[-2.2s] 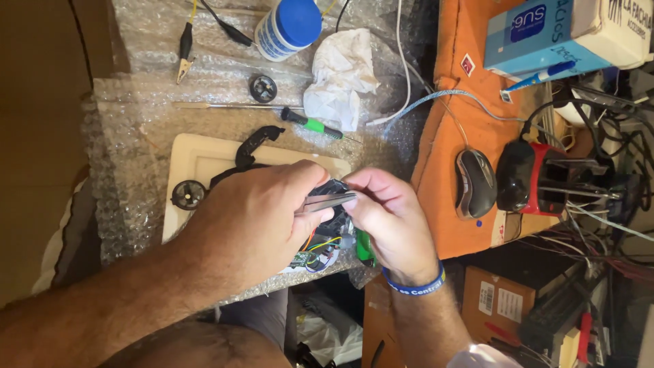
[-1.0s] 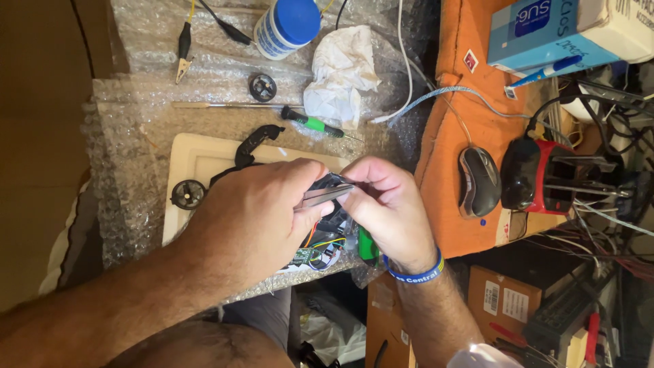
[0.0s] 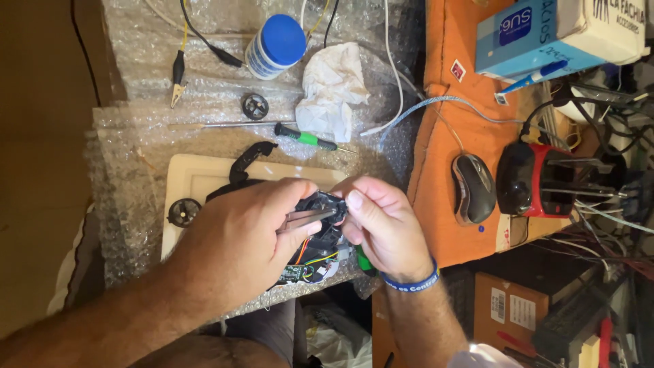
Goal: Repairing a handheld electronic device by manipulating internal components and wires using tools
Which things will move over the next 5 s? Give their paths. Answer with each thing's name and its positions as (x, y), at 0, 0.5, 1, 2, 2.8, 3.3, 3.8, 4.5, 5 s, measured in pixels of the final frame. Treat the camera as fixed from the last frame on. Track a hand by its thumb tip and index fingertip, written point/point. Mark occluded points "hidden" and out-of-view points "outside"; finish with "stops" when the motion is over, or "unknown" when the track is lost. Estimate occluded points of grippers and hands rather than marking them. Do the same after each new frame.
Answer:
black plastic device chassis with circuit board: (312, 245) (316, 252) (313, 254) (310, 255) (311, 249) (314, 248) (311, 248) (292, 242) (288, 239)
metal tweezers: (307, 219) (307, 240) (305, 247) (306, 243) (313, 241) (310, 235) (306, 234) (302, 199) outside
small thin metal wire spring: hidden (338, 207) hidden hidden (324, 196) (333, 196) (339, 189) (402, 254) outside
left hand: (302, 225)/(310, 195) (315, 239)/(328, 203) (317, 247)/(317, 210) (312, 246)/(317, 211) (310, 241)/(316, 204) (311, 236)/(315, 197) (306, 239)/(311, 198) (315, 219)/(292, 201) outside
right hand: (351, 196)/(337, 199) (342, 205)/(333, 210) (332, 211)/(319, 212) (323, 204)/(317, 211) (326, 198)/(316, 204) (338, 205)/(326, 201) (342, 190)/(339, 187) (410, 258)/(433, 248) outside

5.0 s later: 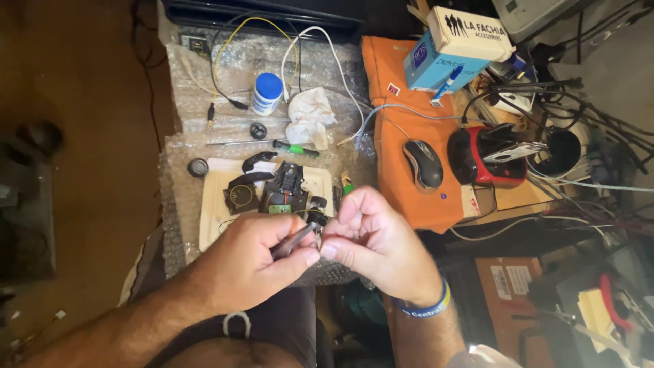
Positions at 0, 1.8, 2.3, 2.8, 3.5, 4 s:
metal tweezers: (291, 241) hidden hidden hidden (318, 203) (318, 203)
small thin metal wire spring: (320, 241) hidden hidden hidden (215, 273) (238, 278)

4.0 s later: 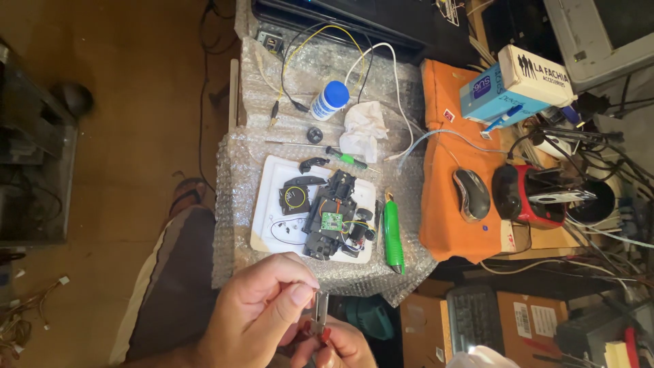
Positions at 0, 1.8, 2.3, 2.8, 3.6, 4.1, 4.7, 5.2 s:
small thin metal wire spring: (318, 292) hidden (295, 293) (305, 296) (313, 291) (305, 314) (320, 295) (323, 316)
red-handled needle-nose pliers: (318, 327) hidden (307, 322) (311, 325) (316, 328) (323, 349) (334, 338) (343, 330)
left hand: (305, 289)/(314, 296) (295, 285)/(298, 297) (281, 293)/(288, 303) (293, 296)/(299, 305) (298, 297)/(305, 301) (300, 310)/(285, 322) (314, 299)/(314, 301) (322, 298)/(313, 318)

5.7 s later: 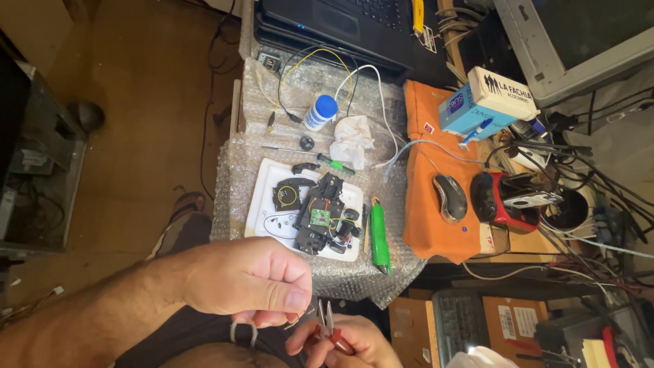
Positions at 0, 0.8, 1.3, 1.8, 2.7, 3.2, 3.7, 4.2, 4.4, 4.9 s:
small thin metal wire spring: (302, 318) (310, 325) (310, 323) (317, 309) (307, 314) (306, 318) (308, 322) (311, 326) (307, 321) (306, 317)
red-handled needle-nose pliers: (327, 330) (320, 348) (317, 349) (325, 333) (365, 303) (361, 314) (356, 318) (358, 323) (356, 312) (348, 305)
left hand: (306, 305)/(289, 317) (307, 320)/(289, 330) (306, 321)/(292, 331) (314, 307)/(304, 319) (298, 308)/(283, 320) (290, 304)/(277, 315) (295, 305)/(281, 316) (302, 313)/(290, 325) (296, 312)/(282, 326) (291, 312)/(286, 325)
right hand: (323, 358)/outside (337, 363)/outside (333, 361)/outside (332, 349)/(316, 356) (368, 310)/(357, 303) (365, 333)/(376, 299) (362, 338)/(372, 307) (361, 357)/(381, 321) (358, 331)/(370, 301) (333, 319)/(352, 293)

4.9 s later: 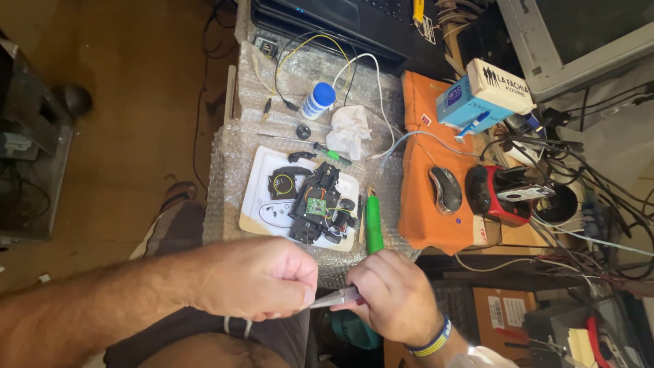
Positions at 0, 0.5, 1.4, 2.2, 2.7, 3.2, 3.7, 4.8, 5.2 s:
small thin metal wire spring: (309, 307) (301, 335) (323, 260) (320, 260) (319, 261) (322, 263) (324, 263) (312, 249) (303, 223)
red-handled needle-nose pliers: (349, 295) (348, 315) (310, 310) (304, 306) (305, 309) (304, 312) (300, 312) (287, 341) (393, 209)
left hand: (294, 301)/(289, 315) (293, 326)/(282, 337) (309, 265)/(310, 276) (309, 264)/(305, 280) (307, 266)/(303, 277) (308, 268)/(304, 278) (311, 267)/(309, 274) (305, 244)/(306, 251) (294, 221)/(298, 226)
right hand: (335, 309)/(353, 283) (346, 311)/(350, 288) (306, 340)/(280, 343) (306, 330)/(278, 342) (303, 334)/(276, 346) (300, 336)/(275, 350) (287, 332)/(272, 348) (294, 345)/(279, 336) (393, 204)/(389, 198)

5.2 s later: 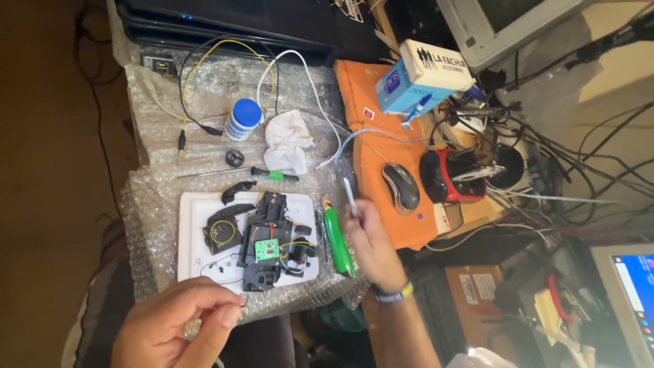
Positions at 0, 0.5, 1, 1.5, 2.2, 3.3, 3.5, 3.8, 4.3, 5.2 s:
black plastic device chassis with circuit board: (266, 241) (266, 241) (266, 241) (266, 241) (268, 240) (274, 243) (275, 242) (276, 240) (281, 233) (288, 234)
small thin metal wire spring: (245, 302) (261, 281) (295, 273) (321, 267) (305, 191) (284, 197) (283, 199) (285, 194) (289, 184) (293, 192)
red-handled needle-nose pliers: (354, 208) (329, 187) (322, 187) stops
left hand: (233, 305)/(240, 305) (243, 282)/(258, 286) (269, 294)/(273, 299) (285, 244)/(286, 236) (274, 187)/(263, 195) (276, 198)/(274, 193) (276, 195)/(275, 192) (278, 192)/(276, 187) (278, 196)/(273, 187) (287, 214)/(287, 194)
right hand: (350, 221)/(345, 213) (329, 192)/(330, 181) (315, 266)/(308, 247) (324, 270)/(327, 267) (314, 190)/(313, 179) (288, 203)/(285, 194) (290, 204)/(288, 197) (288, 195)/(284, 193) (291, 185)/(287, 187) (293, 190)/(290, 197)

